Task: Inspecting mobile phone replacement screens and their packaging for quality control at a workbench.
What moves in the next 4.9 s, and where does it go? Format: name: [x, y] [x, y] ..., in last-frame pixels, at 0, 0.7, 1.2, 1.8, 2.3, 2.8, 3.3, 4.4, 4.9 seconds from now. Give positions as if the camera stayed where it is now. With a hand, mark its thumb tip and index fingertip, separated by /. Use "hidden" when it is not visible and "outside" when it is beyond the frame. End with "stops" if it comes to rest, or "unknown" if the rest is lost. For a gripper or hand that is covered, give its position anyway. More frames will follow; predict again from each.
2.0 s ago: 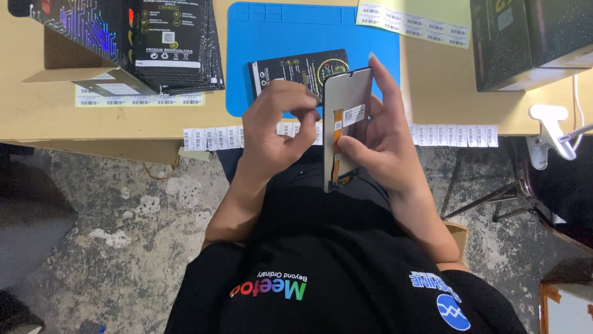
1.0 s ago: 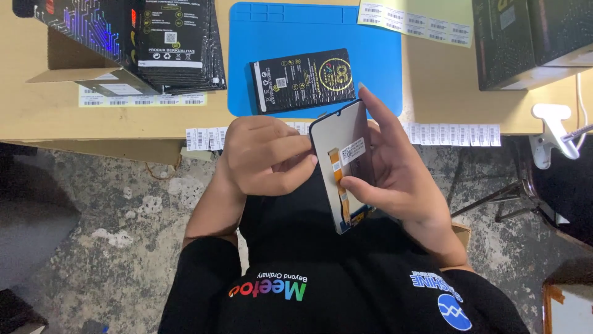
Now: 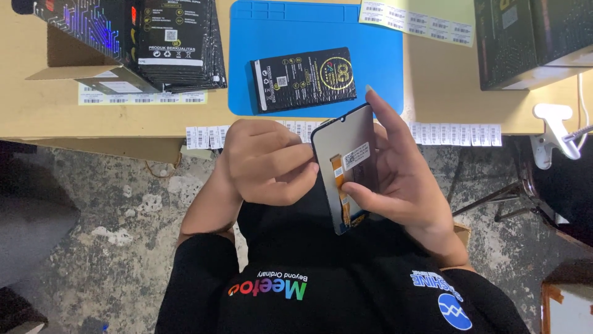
phone replacement screen with orange flex cable: [346, 167] [349, 160] [350, 146] [342, 149] [366, 119] [378, 110] [325, 107] [343, 115] [334, 103]
small white barcode sticker: [496, 135] [496, 135] [496, 135] [496, 135] [496, 135] [496, 135] hidden [464, 154] [352, 141]
left hand: [311, 154]/[309, 158] [314, 166]/[316, 123] [328, 156]/[326, 133] [318, 155]/[315, 152] [339, 145]/[333, 112] [345, 136]/[357, 101] [321, 158]/[323, 102] [333, 160]/[335, 105] [325, 153]/[316, 98]
right hand: [341, 184]/[368, 90] [342, 179]/[381, 88] [340, 170]/[380, 87] [331, 171]/[365, 103] [356, 134]/[398, 53] [359, 114]/[401, 62] [509, 109]/[508, 116] [453, 159]/[448, 156] [338, 136]/[366, 135]

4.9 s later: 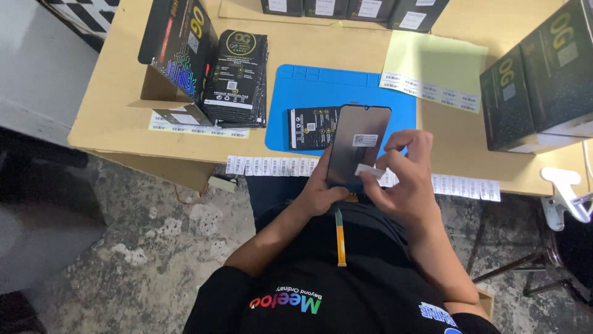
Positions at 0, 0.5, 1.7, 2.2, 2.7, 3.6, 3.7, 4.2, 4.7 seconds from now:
phone replacement screen with orange flex cable: [357, 147] [358, 151] [359, 154] [364, 150] [332, 115] [365, 116] [373, 120] [426, 118] [436, 117]
small white barcode sticker: [370, 172] [349, 159] [350, 158] [356, 152] [324, 119] hidden hidden hidden hidden
left hand: [345, 188]/[341, 141] [349, 192]/[342, 141] [352, 196]/[351, 144] [346, 191]/[355, 143] [332, 158]/[326, 114] [361, 159]/[361, 119] [365, 160]/[365, 121] [358, 167]/[346, 114] [345, 157]/[333, 108]
right hand: [358, 170]/[382, 172] [340, 156]/[363, 161] [354, 151]/[414, 110] [357, 157]/[417, 97] [362, 174]/[373, 158] [365, 166]/[365, 125] [364, 160]/[363, 122] [410, 142]/[413, 123] [425, 144]/[426, 121]

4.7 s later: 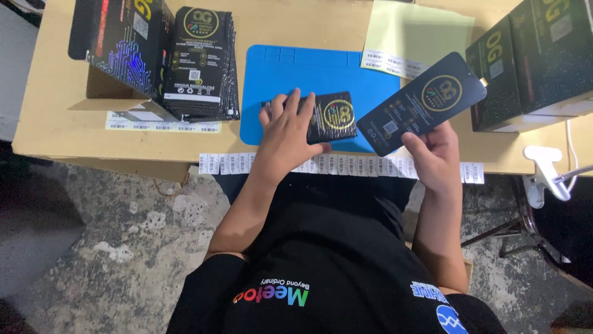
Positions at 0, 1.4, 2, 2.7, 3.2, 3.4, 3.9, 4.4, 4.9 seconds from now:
phone replacement screen with orange flex cable: [422, 104] [404, 108] hidden hidden hidden hidden hidden hidden hidden
black OG packaging sleeve: [310, 119] [347, 128] [355, 119] [442, 80] [433, 109] [431, 111] [428, 104] stops
black OG packaging sleeve: [196, 54] [196, 54] [196, 54] [196, 54] [196, 54] [196, 54] [196, 54] [201, 82] [274, 118]
left hand: [327, 148]/[312, 96] [359, 159]/[348, 93] [362, 153]/[339, 87] [331, 158]/[322, 111] [294, 142]/[292, 121] [273, 139]/[270, 122] [222, 125]/[202, 100] [204, 123]/[193, 110] [240, 140]/[241, 142]
right hand: [410, 133]/[410, 108] [402, 134]/[393, 100] [370, 155]/[408, 90] [456, 119]/[473, 88] [442, 138]/[457, 117] [422, 146]/[450, 120] [412, 139]/[446, 118] [382, 154]/[390, 118] [362, 156]/[362, 143]

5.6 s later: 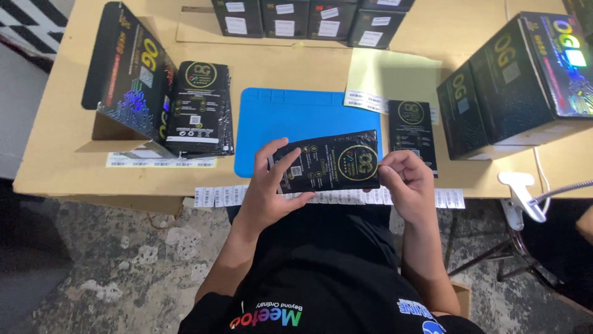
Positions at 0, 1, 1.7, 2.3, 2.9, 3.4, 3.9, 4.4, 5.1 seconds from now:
black OG packaging sleeve: [326, 163] [327, 164] [322, 155] [320, 152] stops
phone replacement screen with orange flex cable: hidden [394, 163] [425, 147] [404, 156] [371, 184] [310, 111] [309, 123] [319, 129] [317, 125]
left hand: [314, 194]/[301, 154] [311, 192]/[305, 153] [309, 176]/[308, 141] [321, 170]/[319, 149] [336, 206]/[367, 176] [316, 181]/[297, 106] [323, 200]/[305, 120] [320, 199]/[307, 120] [318, 188]/[308, 114]
right hand: [383, 166]/[380, 163] [405, 165]/[394, 167] [458, 154]/[447, 162] [438, 158]/[431, 163] [409, 167]/[395, 170] [369, 235]/[341, 204] [342, 240]/[321, 188] [341, 234]/[322, 193] [336, 226]/[320, 190]

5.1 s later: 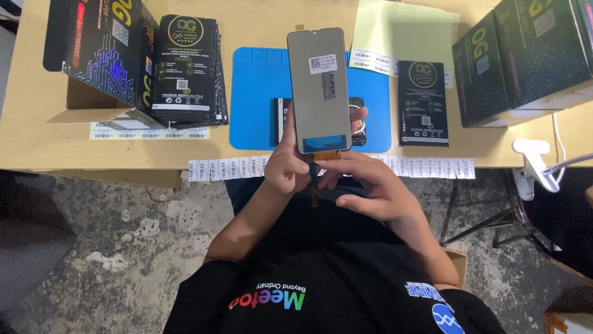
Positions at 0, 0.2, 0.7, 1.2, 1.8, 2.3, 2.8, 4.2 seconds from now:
phone replacement screen with orange flex cable: [320, 91] [316, 87] [309, 73] [343, 106] [347, 106] [338, 101] stops
left hand: [321, 162]/[309, 78] [311, 154]/[302, 76] [306, 138]/[294, 67] [342, 174]/[331, 106] [344, 162]/[338, 104] [330, 152]/[322, 107] [337, 149]/[327, 103] [338, 148]/[337, 110]
right hand: [340, 203]/[323, 164] [338, 205]/[320, 170] [334, 216]/[322, 197] [342, 192]/[342, 177] [349, 193]/[343, 179] [356, 165]/[366, 140] [328, 157]/[371, 104] [327, 162]/[374, 105]

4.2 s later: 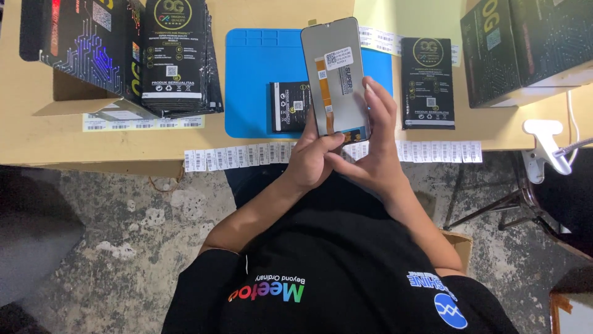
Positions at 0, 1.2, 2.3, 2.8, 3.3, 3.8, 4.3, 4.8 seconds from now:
phone replacement screen with orange flex cable: [335, 83] [348, 98] [357, 144] [359, 157] [355, 162] [357, 159] [356, 122] [378, 114]
left hand: [337, 135]/[335, 94] [354, 155]/[362, 102] [352, 194]/[375, 151] [348, 202]/[384, 146] [346, 201]/[375, 152] [345, 191]/[366, 144] [347, 170]/[346, 113] [369, 182]/[361, 116]
right hand: [324, 151]/[372, 88] [359, 169]/[352, 151] [358, 171]/[348, 171] [366, 155]/[357, 155] [375, 161]/[348, 127] [379, 156]/[345, 109] [380, 108]/[401, 66] [378, 123]/[407, 78]

